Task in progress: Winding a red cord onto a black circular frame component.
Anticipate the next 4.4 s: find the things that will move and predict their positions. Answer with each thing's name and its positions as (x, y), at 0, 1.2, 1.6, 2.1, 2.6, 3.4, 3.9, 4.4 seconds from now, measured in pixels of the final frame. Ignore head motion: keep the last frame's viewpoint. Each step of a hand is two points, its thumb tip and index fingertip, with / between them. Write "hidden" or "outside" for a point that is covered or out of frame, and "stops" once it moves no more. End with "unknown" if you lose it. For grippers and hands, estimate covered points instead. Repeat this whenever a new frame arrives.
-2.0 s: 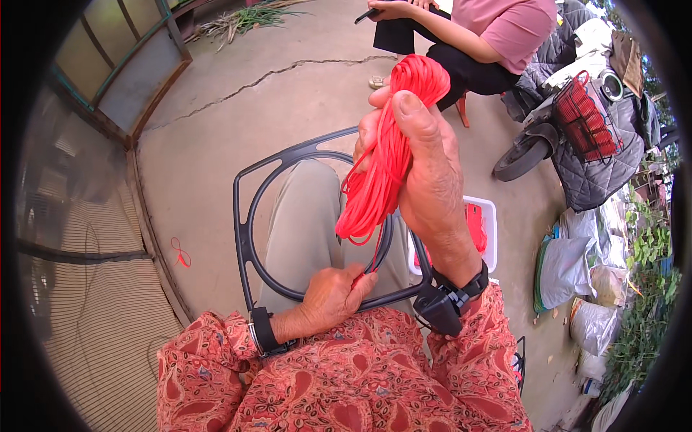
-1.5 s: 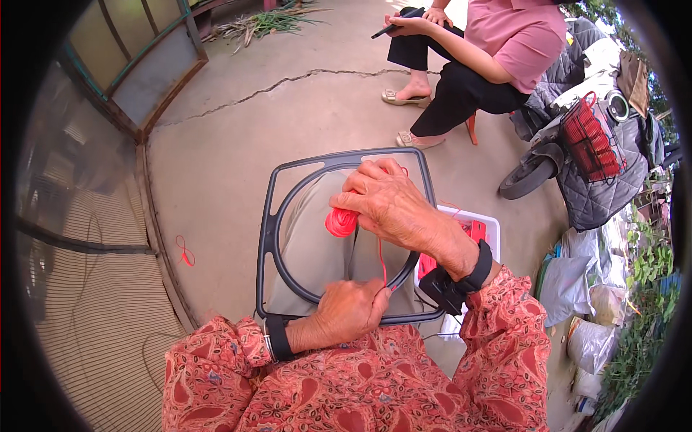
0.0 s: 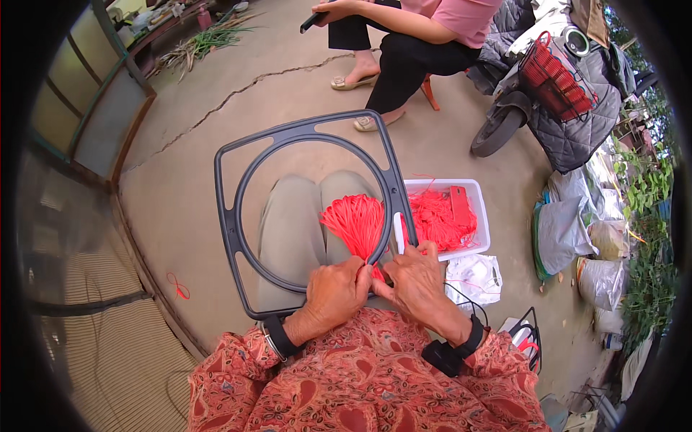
bundle of red cord: (359, 232) (363, 238) (353, 236) (486, 304) (487, 306) (334, 171) (323, 210) (351, 227)
black square frame with circular ring: (314, 214) (311, 219) (297, 219) (301, 216) (306, 218) (311, 221) (326, 208) (332, 204)
left hand: (368, 268)/(359, 271) (359, 249)/(352, 259) (353, 246)/(347, 257) (343, 235)/(346, 240) (362, 263)/(356, 262) (367, 271)/(356, 275) (382, 293)/(366, 294) (379, 292)/(369, 289)
right hand: (374, 283)/(391, 276) (394, 251)/(406, 254) (382, 265)/(390, 230) (513, 280)/(496, 256) (512, 291)/(507, 264) (330, 133)/(329, 115) (337, 225)/(323, 220) (364, 260)/(348, 262)

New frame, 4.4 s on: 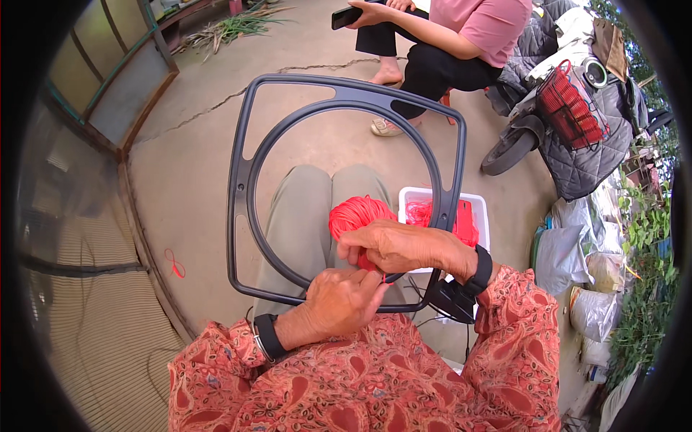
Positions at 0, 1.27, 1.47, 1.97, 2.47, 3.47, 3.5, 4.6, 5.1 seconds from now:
bundle of red cord: (361, 221) (374, 239) (386, 247) (470, 255) (459, 287) (376, 165) (372, 162) (359, 217) (336, 235)
black square frame with circular ring: (346, 197) (321, 192) (315, 207) (316, 220) (317, 211) (324, 227) (324, 228) (353, 188) (326, 187)
left hand: (381, 289)/(371, 285) (377, 254)/(367, 252) (370, 249)/(363, 249) (356, 238)/(360, 245) (367, 252)/(366, 245) (373, 281)/(359, 277) (373, 282)/(359, 279) (390, 289)/(378, 280) (378, 252)/(361, 251)
right hand: (369, 256)/(353, 256) (403, 268)/(413, 254) (409, 258)/(417, 240) (467, 260)/(466, 237) (501, 288)/(498, 259) (370, 149)/(390, 116) (365, 148)/(382, 116) (361, 265)/(338, 253) (396, 245)/(395, 236)

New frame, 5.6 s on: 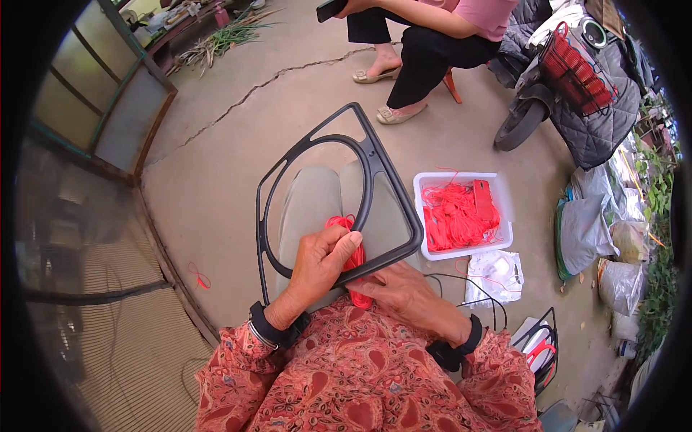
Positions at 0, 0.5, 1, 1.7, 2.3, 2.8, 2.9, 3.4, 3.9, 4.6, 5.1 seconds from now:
bundle of red cord: (353, 257) (342, 249) (357, 247) (388, 232) (452, 234) (465, 261) (454, 264) (392, 212) (345, 166) (332, 195) (314, 287)
black square frame with circular ring: (330, 211) (309, 207) (313, 214) (310, 216) (316, 225) (322, 223) (321, 223) (325, 221) (342, 227) (362, 232) (342, 216)
left hand: (357, 234)/(346, 252) (308, 225)/(324, 252) (325, 232)/(341, 260) (365, 224)/(374, 242) (361, 219)/(367, 234) (385, 251)/(385, 249) (384, 250)/(383, 251) (384, 253)/(377, 253) (393, 285)/(378, 284) (397, 318)/(377, 312) (381, 317)/(367, 309)
right hand: (374, 296)/(358, 284) (364, 281)/(351, 268) (364, 259)/(358, 229) (424, 206)/(429, 195) (478, 198)/(452, 181) (505, 227)/(464, 217) (489, 240)/(444, 227) (404, 189)/(370, 166) (350, 122)/(338, 122) (343, 199)/(325, 181) (327, 288)/(306, 290)

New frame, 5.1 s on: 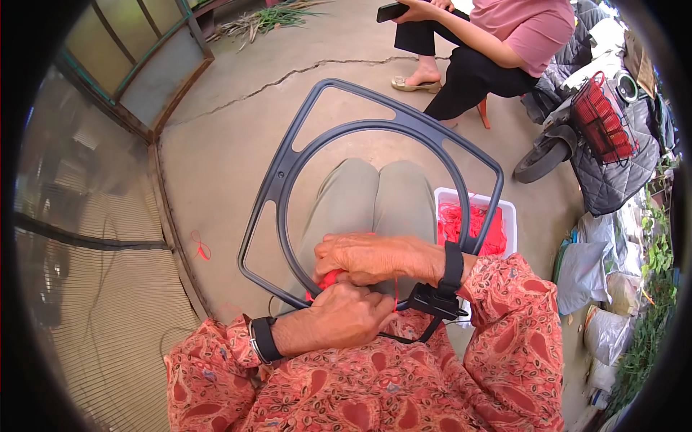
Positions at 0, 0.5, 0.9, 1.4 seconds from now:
bundle of red cord: (330, 279) (362, 275) (358, 271) (352, 272)
black square frame with circular ring: (371, 214) (328, 223) (310, 221) (302, 221)
left hand: (391, 319)/(378, 309) (363, 279)/(354, 273) (348, 277)/(334, 278) (342, 278)/(329, 285)
right hand: (341, 282)/(320, 281) (379, 255)/(371, 252) (355, 298)/(358, 295) (353, 297)/(353, 294)

